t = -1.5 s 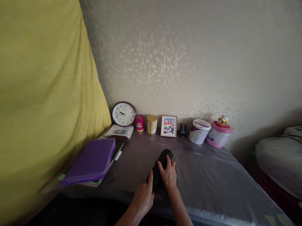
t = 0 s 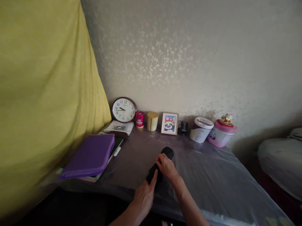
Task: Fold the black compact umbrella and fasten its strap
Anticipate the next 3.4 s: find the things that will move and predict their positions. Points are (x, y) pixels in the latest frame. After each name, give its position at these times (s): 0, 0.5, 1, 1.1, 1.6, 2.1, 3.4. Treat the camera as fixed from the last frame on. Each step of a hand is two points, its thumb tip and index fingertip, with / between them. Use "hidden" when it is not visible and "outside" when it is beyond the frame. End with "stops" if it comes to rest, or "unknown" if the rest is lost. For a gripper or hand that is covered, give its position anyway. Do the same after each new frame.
black compact umbrella: (159, 168) (158, 169) (159, 169) (159, 169) (158, 169) (160, 169) (153, 164)
left hand: (148, 191)/(155, 172) (149, 196)/(149, 173) (151, 193)/(152, 171) (151, 193)/(152, 171) (150, 191)/(153, 171) (150, 190)/(152, 170) (138, 178)/(136, 161)
right hand: (158, 161)/(157, 161) (164, 156)/(163, 160) (155, 163)/(156, 163) (156, 163)/(157, 162) (159, 163)/(158, 163) (180, 171)/(180, 171) (184, 173)/(182, 172)

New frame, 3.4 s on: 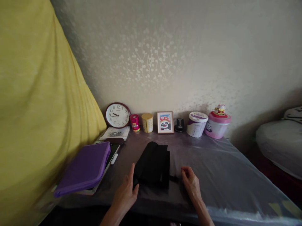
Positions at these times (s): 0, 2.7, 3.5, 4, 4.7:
black compact umbrella: (151, 166) (155, 163) (162, 167) (164, 170) (164, 173)
left hand: (136, 183)/(133, 165) (151, 184)/(150, 184) (152, 186)/(148, 173) (153, 189)/(150, 174) (153, 195)/(151, 174)
right hand: (183, 170)/(181, 170) (169, 171)/(169, 174) (197, 182)/(194, 185) (183, 159)/(179, 155) (159, 151)/(157, 153)

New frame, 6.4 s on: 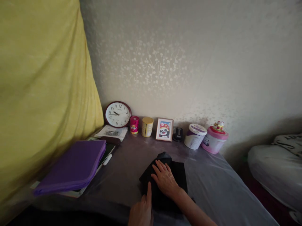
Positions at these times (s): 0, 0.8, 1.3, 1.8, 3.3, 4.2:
left hand: (146, 213)/(149, 184) (148, 213)/(148, 185) (150, 208)/(146, 184) (149, 205)/(143, 184) (149, 206)/(149, 203) (149, 204)/(145, 182)
right hand: (152, 175)/(152, 166) (151, 167)/(150, 169) (185, 170)/(186, 168) (174, 183)/(175, 175) (142, 187)/(139, 190) (155, 155)/(153, 155)

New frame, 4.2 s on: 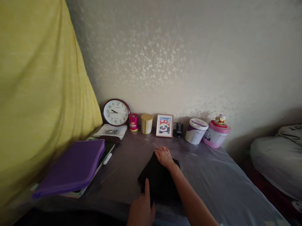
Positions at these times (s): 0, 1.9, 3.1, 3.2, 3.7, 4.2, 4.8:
left hand: (151, 202)/(146, 180) (152, 199)/(146, 181) (151, 201)/(147, 179) (151, 200)/(146, 179) (151, 201)/(145, 179) (151, 199)/(145, 178) (150, 194)/(143, 177)
right hand: (156, 152)/(153, 152) (163, 157)/(164, 153) (147, 171)/(143, 167) (147, 173)/(143, 172) (156, 155)/(152, 152) (156, 159)/(153, 156) (177, 167)/(175, 168)

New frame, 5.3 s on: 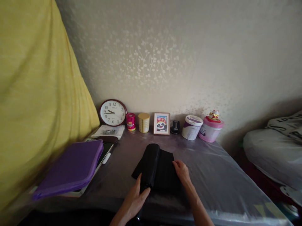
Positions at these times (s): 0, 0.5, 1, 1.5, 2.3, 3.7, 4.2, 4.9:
black compact umbrella: (154, 169) (154, 169) (152, 170) (153, 170) (152, 166) (164, 172) (157, 170) (151, 169)
right hand: (174, 161)/(172, 163) (169, 154)/(168, 154) (154, 148)/(155, 146) (148, 152)/(150, 149) (152, 162)/(148, 158) unknown

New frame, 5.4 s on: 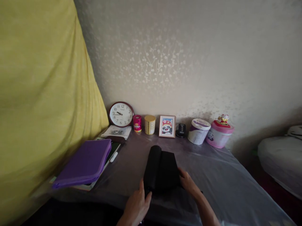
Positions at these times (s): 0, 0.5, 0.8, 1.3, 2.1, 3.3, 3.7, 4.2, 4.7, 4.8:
left hand: (149, 191)/(142, 179) (149, 191)/(142, 179) (149, 192)/(143, 179) (149, 192)/(143, 179) (149, 198)/(150, 176) (147, 197)/(144, 173) (148, 196)/(144, 173) stops
right hand: (176, 173)/(171, 169) (176, 166)/(175, 169) (167, 163)/(166, 158) (147, 161)/(149, 156) (146, 163)/(144, 161) (152, 154)/(149, 152) (172, 156)/(171, 153) (175, 164)/(173, 163) (163, 161)/(163, 159) (160, 159)/(159, 156)

